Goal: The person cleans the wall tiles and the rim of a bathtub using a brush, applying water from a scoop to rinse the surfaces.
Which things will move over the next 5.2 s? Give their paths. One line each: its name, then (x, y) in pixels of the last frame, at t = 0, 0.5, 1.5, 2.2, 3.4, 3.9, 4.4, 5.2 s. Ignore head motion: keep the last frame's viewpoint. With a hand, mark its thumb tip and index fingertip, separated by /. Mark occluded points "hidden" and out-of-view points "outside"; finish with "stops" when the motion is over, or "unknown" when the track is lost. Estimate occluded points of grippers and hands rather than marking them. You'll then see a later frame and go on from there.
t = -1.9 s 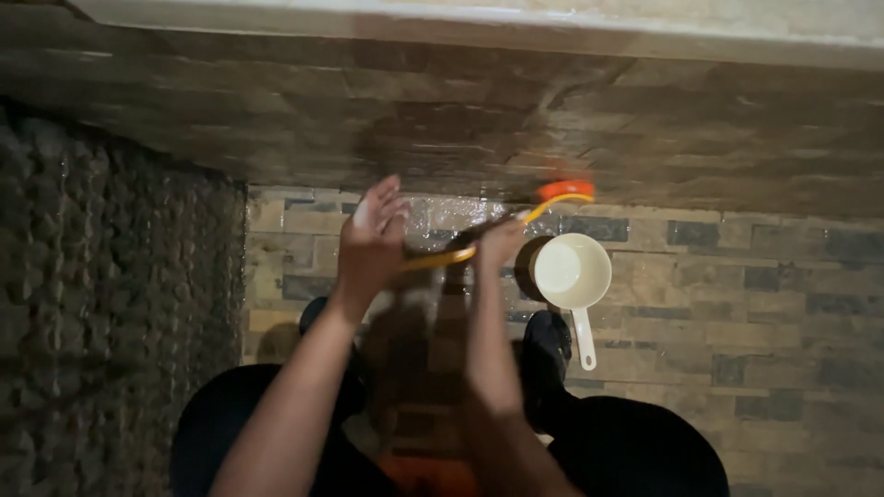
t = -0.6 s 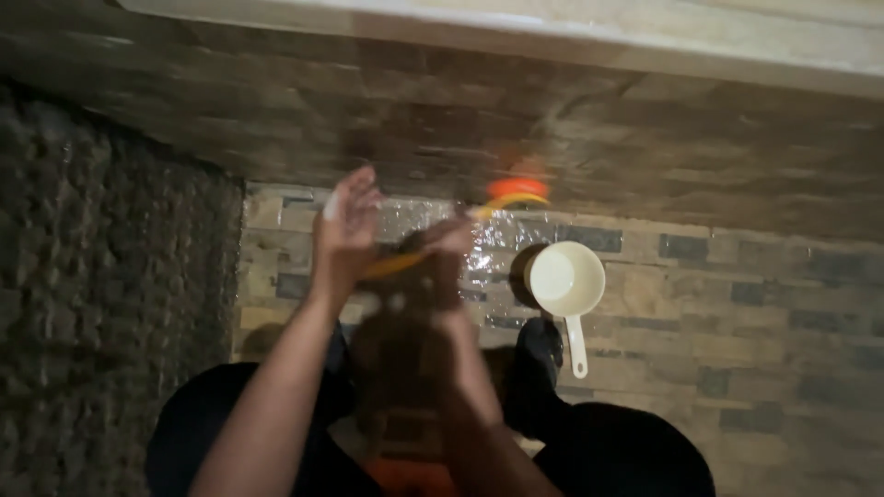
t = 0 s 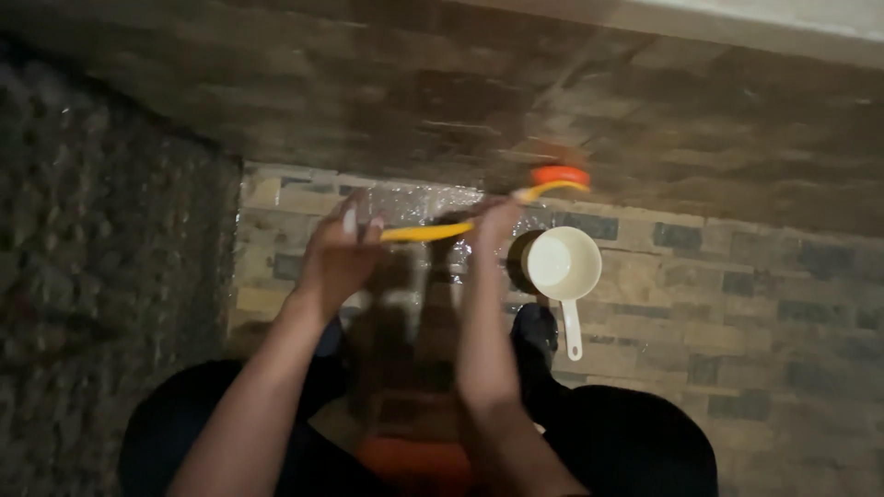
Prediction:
yellow long-handled scrub brush with orange bristles: (483, 221) (436, 265) (559, 254) (470, 230) (472, 229) (496, 237) (520, 238) (589, 243)
left hand: (376, 231)/(369, 207) (361, 186)/(383, 195) (344, 182)/(357, 181) (354, 176)/(358, 167) (319, 220)/(327, 214) (319, 218)/(327, 213) (342, 210)/(348, 207) (391, 216)/(392, 217)
right hand: (504, 200)/(485, 205) (434, 268)/(443, 264) (512, 241)/(515, 230) (443, 217)/(447, 205) (425, 213)/(439, 208) (464, 226)/(467, 216) (485, 221)/(486, 213) (544, 216)/(546, 207)

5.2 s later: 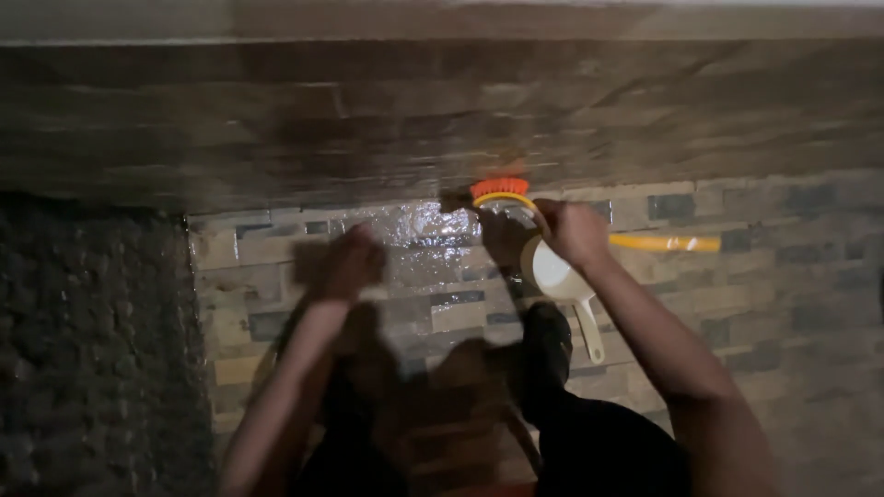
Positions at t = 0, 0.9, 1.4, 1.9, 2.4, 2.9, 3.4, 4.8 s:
yellow long-handled scrub brush with orange bristles: (597, 235) (605, 209) (601, 211) (640, 232) (477, 257) (466, 239) (444, 273) (450, 258)
left hand: (374, 242)/(375, 243) (383, 259)/(379, 256) (369, 243)/(374, 224) (450, 268)/(463, 230) (389, 338)/(383, 296) (340, 248)/(336, 218) (363, 262)/(359, 227) (374, 257)/(365, 225)
right hand: (543, 213)/(542, 201) (531, 211)/(544, 209) (546, 203)/(546, 200) (636, 224)/(623, 210) (523, 205)/(506, 215) (508, 205)/(489, 210) (486, 206)/(479, 211) (493, 195)/(474, 212)

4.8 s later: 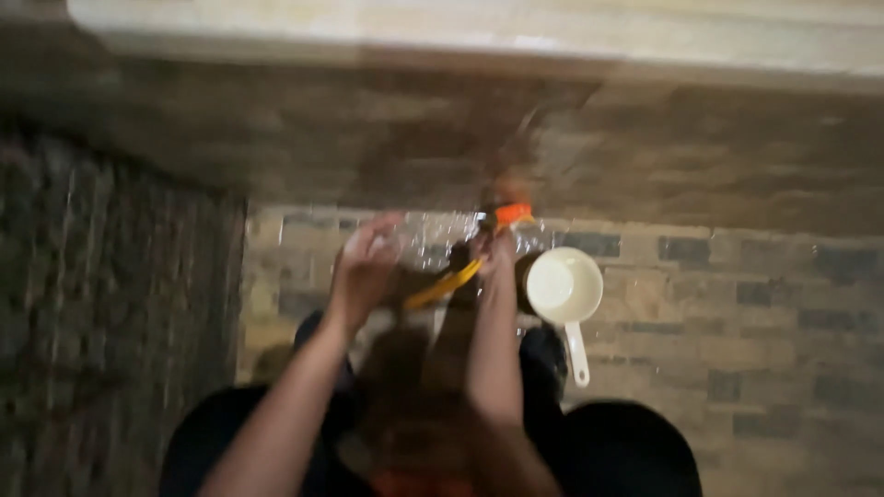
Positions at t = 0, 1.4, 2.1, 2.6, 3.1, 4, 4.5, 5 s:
yellow long-handled scrub brush with orange bristles: (470, 271) (449, 280) (473, 258) (423, 274) (458, 264) (447, 261) (453, 260) (442, 265)
left hand: (397, 245)/(396, 220) (388, 262)/(388, 240) (378, 267)/(377, 247) (390, 266)/(388, 242) (388, 267)/(387, 243) (380, 266)/(380, 241) (374, 272)/(371, 250) (413, 297)/(394, 265)
right hand: (516, 222)/(497, 233) (494, 233)/(474, 241) (519, 222)/(498, 233) (487, 216)/(470, 221) (482, 220)/(466, 225) (471, 224)/(459, 232) (480, 227)/(468, 226) (466, 228)/(454, 232)

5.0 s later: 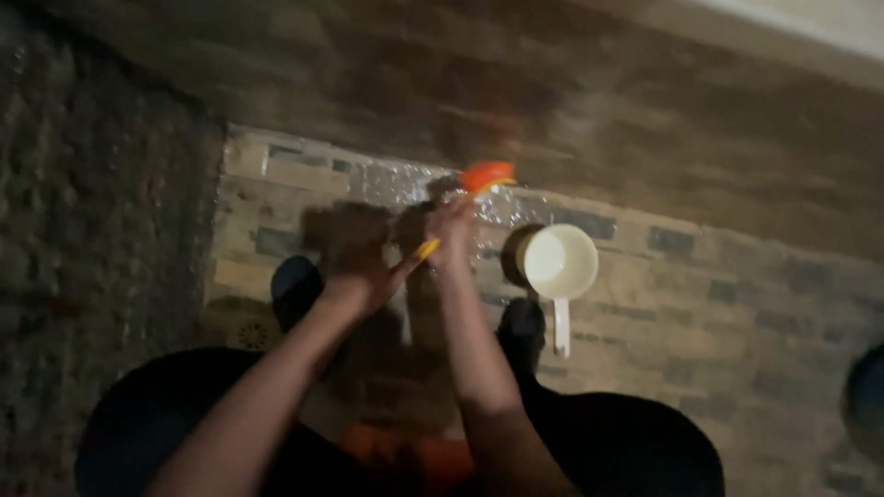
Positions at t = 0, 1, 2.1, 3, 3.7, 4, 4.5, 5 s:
yellow long-handled scrub brush with orange bristles: (439, 237) (409, 289) (391, 338) (412, 360) hidden outside outside hidden
cream plastic water scoop with handle: (561, 265) (583, 304) (639, 357) (657, 377) hidden outside outside hidden
left hand: (409, 268)/(390, 232) (426, 291)/(428, 296) (402, 332)/(413, 322) (426, 357)/(435, 348) unknown
right hand: (466, 202)/(453, 205) (557, 301)/(554, 301) (602, 332)/(611, 320) (593, 382)/(614, 373) outside outside outside unknown

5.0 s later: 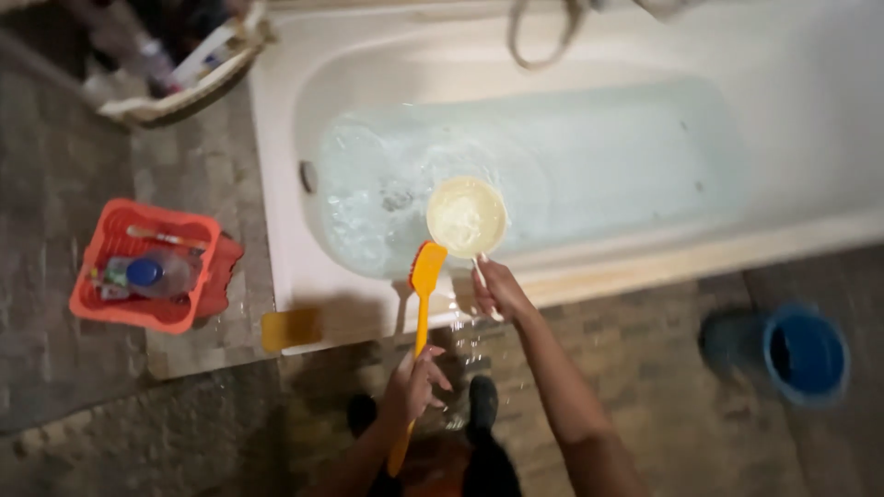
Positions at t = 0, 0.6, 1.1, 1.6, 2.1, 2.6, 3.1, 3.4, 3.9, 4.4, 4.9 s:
yellow long-handled scrub brush with orange bristles: (418, 352) (457, 415) (450, 429) (424, 418) (408, 412) (401, 424) (405, 428) (400, 427) stops
cream plastic water scoop with handle: (466, 220) (554, 402) (504, 409) (472, 397) (475, 379) stops
left hand: (425, 353)/(439, 353) (464, 417)/(468, 422) (462, 429)/(462, 430) (436, 417)/(436, 412) (416, 407)/(420, 407) (410, 420)/(413, 419) (416, 421)/(419, 418) (407, 418)/(409, 417) (393, 409)/(400, 410) (394, 407)/(406, 411) (400, 411)/(407, 410)
right hand: (482, 255)/(480, 280) (549, 443)/(544, 456) (487, 425)/(484, 438) (461, 413)/(456, 421) (469, 370)/(465, 367) (479, 382)/(467, 366) (477, 372)/(471, 368) (477, 374)/(472, 371) (449, 357)/(439, 343) (473, 372)/(469, 368) (468, 356)/(459, 351)

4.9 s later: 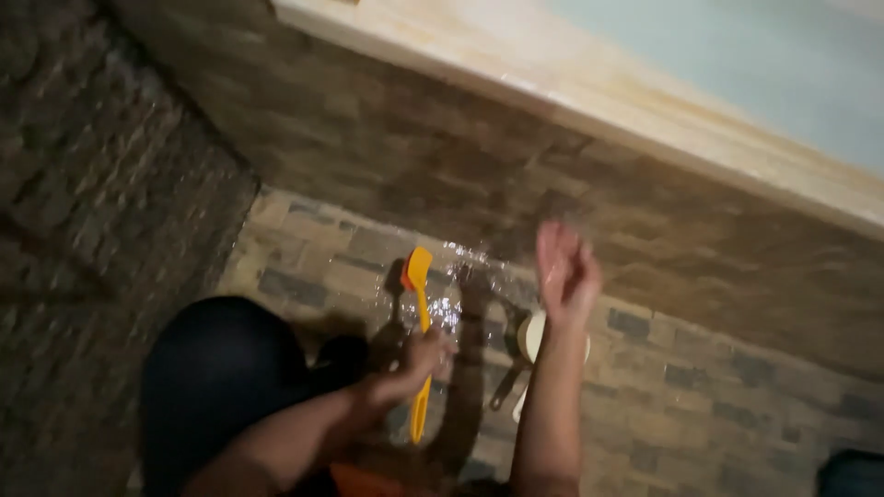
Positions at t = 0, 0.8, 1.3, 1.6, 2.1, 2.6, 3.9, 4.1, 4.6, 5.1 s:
yellow long-handled scrub brush with orange bristles: (425, 342) (515, 360) (523, 391) (528, 389) (529, 404) (518, 411) (520, 359) (491, 314) (467, 314) (444, 279)
left hand: (437, 329)/(445, 335) (498, 356)/(504, 358) (487, 215)/(487, 213) (520, 237)/(475, 215) (506, 238)/(468, 202) (493, 218)/(447, 186) (442, 162)/(446, 166) (444, 224)/(465, 197) (462, 201)/(499, 205) (433, 193)/(466, 191)
right hand: (588, 252)/(575, 239) (511, 327)/(504, 327) (520, 356)/(514, 356) (521, 355)/(515, 362) (522, 370)/(515, 367) (511, 376)/(505, 375) (550, 328)/(545, 319) (524, 286)/(514, 284) (488, 292)/(481, 288) (470, 257)/(460, 260)

